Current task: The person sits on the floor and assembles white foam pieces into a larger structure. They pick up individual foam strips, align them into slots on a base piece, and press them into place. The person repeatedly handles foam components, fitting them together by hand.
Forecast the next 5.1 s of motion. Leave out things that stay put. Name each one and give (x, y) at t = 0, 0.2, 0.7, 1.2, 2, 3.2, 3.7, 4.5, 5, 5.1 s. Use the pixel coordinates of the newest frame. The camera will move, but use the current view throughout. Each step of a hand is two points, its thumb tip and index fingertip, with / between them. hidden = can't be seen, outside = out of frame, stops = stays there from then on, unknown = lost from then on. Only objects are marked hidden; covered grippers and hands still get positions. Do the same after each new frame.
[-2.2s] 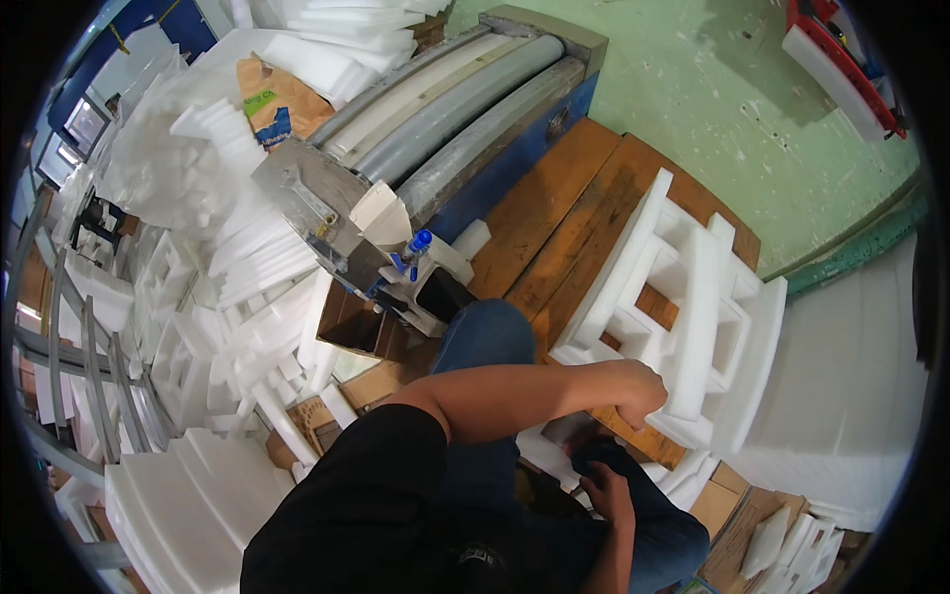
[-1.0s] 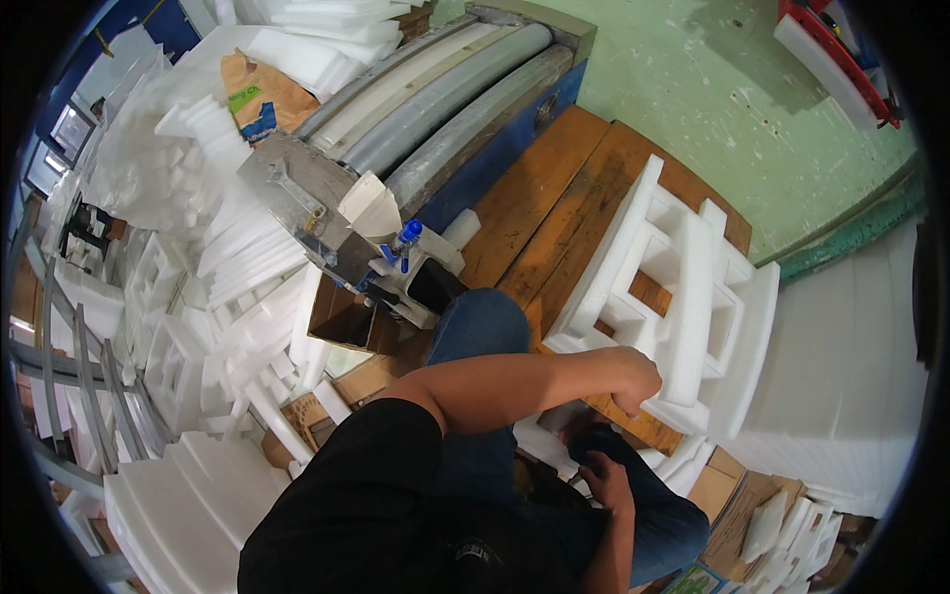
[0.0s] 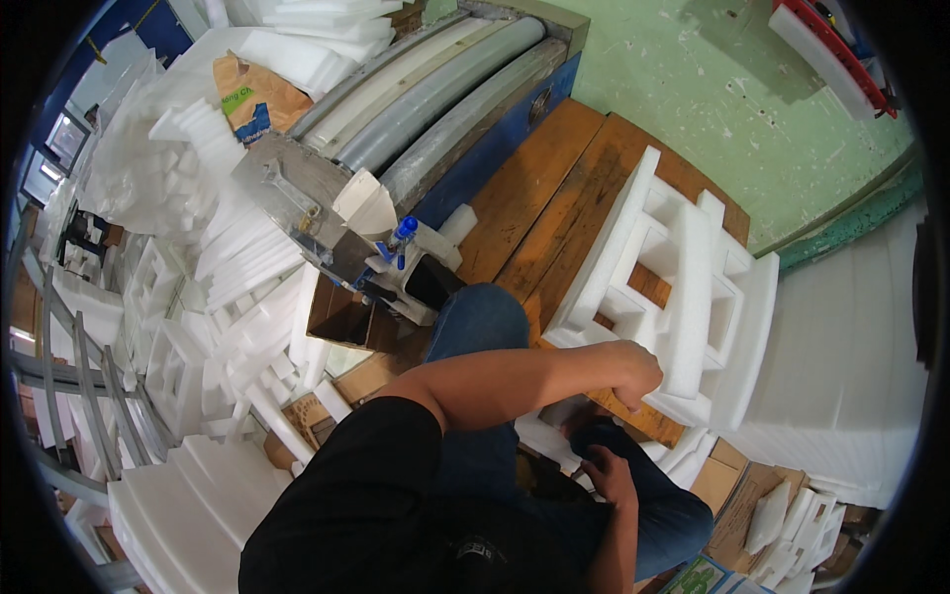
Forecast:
left hand: (629, 415)/(627, 390) (628, 416)/(628, 391) (627, 415)/(627, 392) (629, 413)/(626, 391) (610, 431)/(612, 404) (496, 455)/(492, 436) (398, 475)/(397, 453) (385, 432)/(387, 415) stops
right hand: (584, 465)/(592, 450) (584, 465)/(592, 450) (585, 464)/(592, 450) (585, 465)/(592, 450) (566, 457)/(572, 436) (513, 471)/(514, 442) (521, 456)/(523, 430) stops

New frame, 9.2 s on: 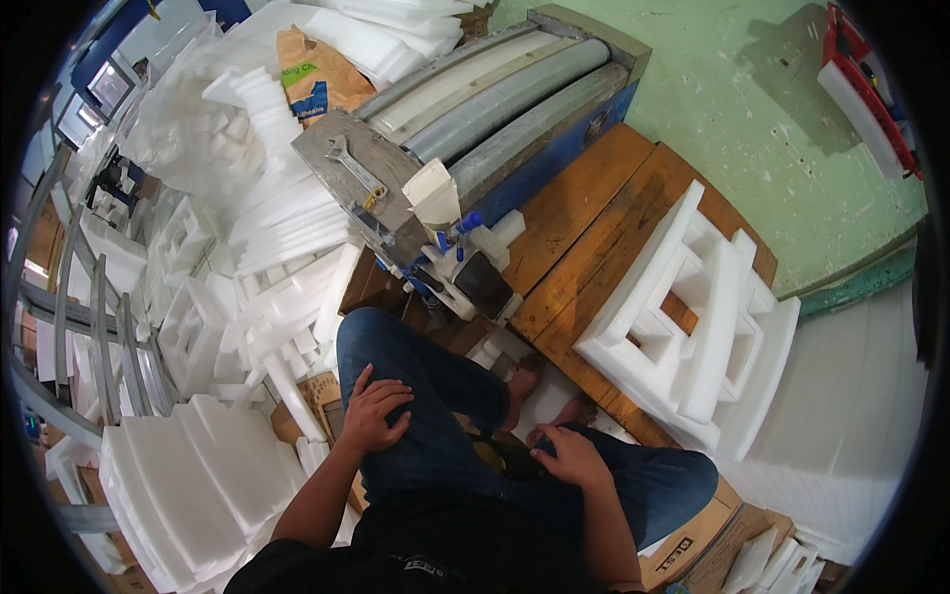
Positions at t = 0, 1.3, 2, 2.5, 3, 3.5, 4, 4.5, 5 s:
white foam frame with cutouts: (689, 322) (689, 322) (692, 329) (679, 336) (661, 348) (671, 333) (695, 328) stops
right hand: (535, 454)/(540, 431) (529, 452)/(536, 431) (585, 434)/(596, 418) (744, 408)/(757, 422) (741, 416)/(749, 435) (738, 404)/(750, 418) (748, 407)/(764, 417) (753, 410)/(771, 421) (743, 408)/(757, 423)

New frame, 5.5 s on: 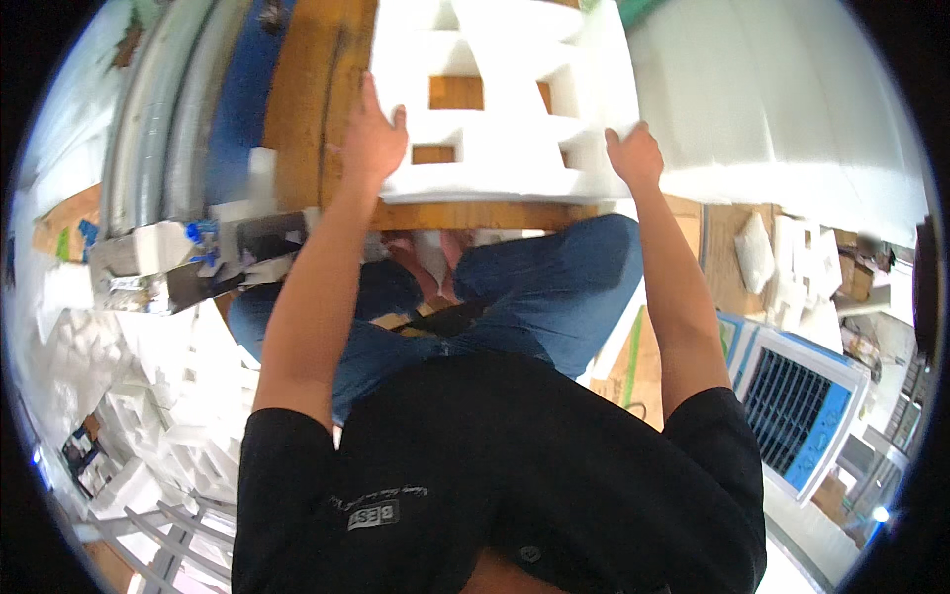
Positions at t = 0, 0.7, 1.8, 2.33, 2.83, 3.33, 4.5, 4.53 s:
white foam frame with cutouts: (497, 97) (472, 94) stops
long white foam strip: (508, 82) (463, 44) (94, 148) hidden outside outside hidden hidden
left hand: (399, 106)/(363, 76) (293, 393)/(247, 388) (303, 369)/(254, 377) (308, 372)/(260, 378) (305, 363)/(262, 376) (308, 366)/(266, 378) (290, 375)/(254, 389) (290, 376)/(255, 391)
right hand: (606, 130)/(638, 132) (482, 127)/(502, 85) (125, 133)/(105, 121) outside outside outside unknown

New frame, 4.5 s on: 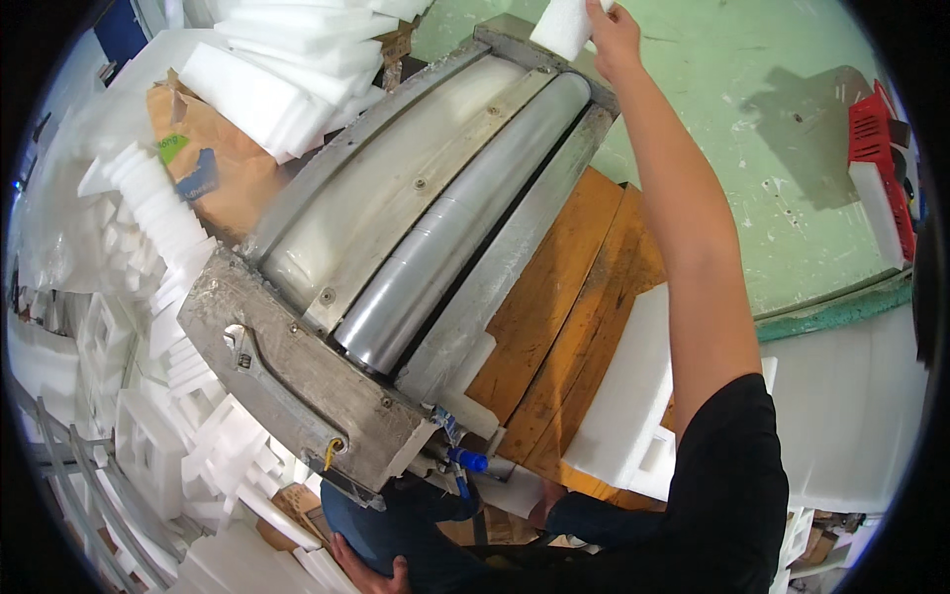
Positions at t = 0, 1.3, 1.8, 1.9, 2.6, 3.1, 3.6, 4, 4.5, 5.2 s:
long white foam strip: (572, 18) (593, 14) (655, 94) (684, 161) (755, 368) (717, 89) (627, 15) (581, 19) (741, 117) (754, 447)
left hand: (405, 558)/(335, 534) (400, 548)/(335, 526) (425, 543)/(412, 525) (473, 527)/(467, 501) (613, 351)/(624, 317) (410, 547)/(391, 527) (411, 557)/(392, 534) (407, 559)/(387, 537) (407, 551)/(393, 529) (591, 481)/(582, 441)
right hand: (576, 4)/outside (567, 35)/(583, 36) (670, 115)/(630, 100) (709, 199)/(668, 174) (758, 421)/(743, 383) (662, 111)/(668, 105) (606, 35)/(615, 34) (564, 32)/(574, 29) (765, 134)/(720, 107) (740, 513)/(747, 493)

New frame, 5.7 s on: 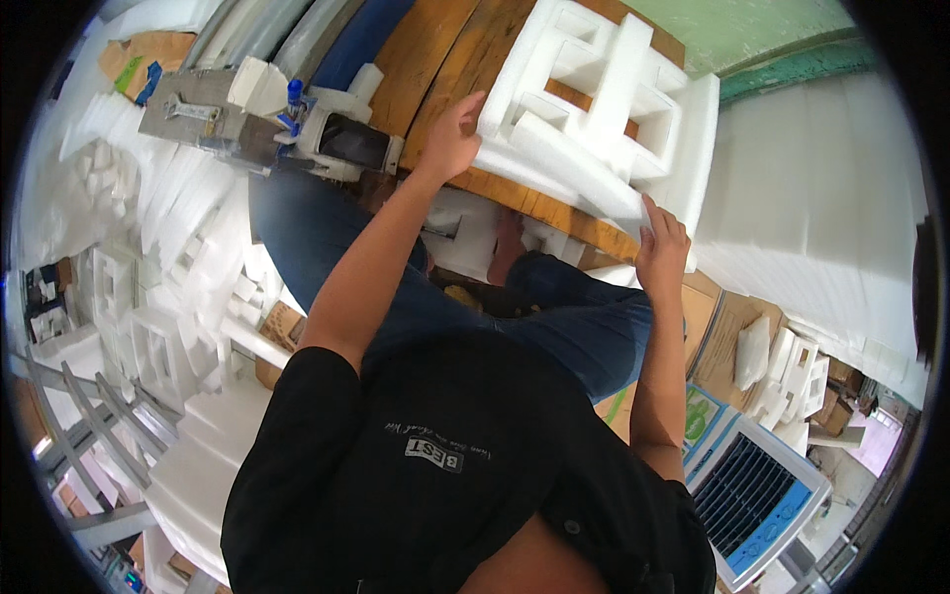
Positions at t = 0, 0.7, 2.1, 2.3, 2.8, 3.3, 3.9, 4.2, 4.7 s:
left hand: (481, 130)/(480, 97) (495, 107)/(487, 98) (533, 134)/(495, 104) (516, 122)/(491, 76) (617, 207)/(659, 216) (613, 190)/(654, 196) (614, 193)/(652, 200) (617, 193)/(654, 202) (633, 212)/(665, 214)
right hand: (646, 233)/(648, 198) (638, 218)/(630, 185) (641, 204)/(632, 173) (654, 205)/(658, 176) (678, 197)/(686, 179) (670, 191)/(678, 171) (670, 192)/(678, 173) (674, 195)/(681, 177) (685, 206)/(693, 188)

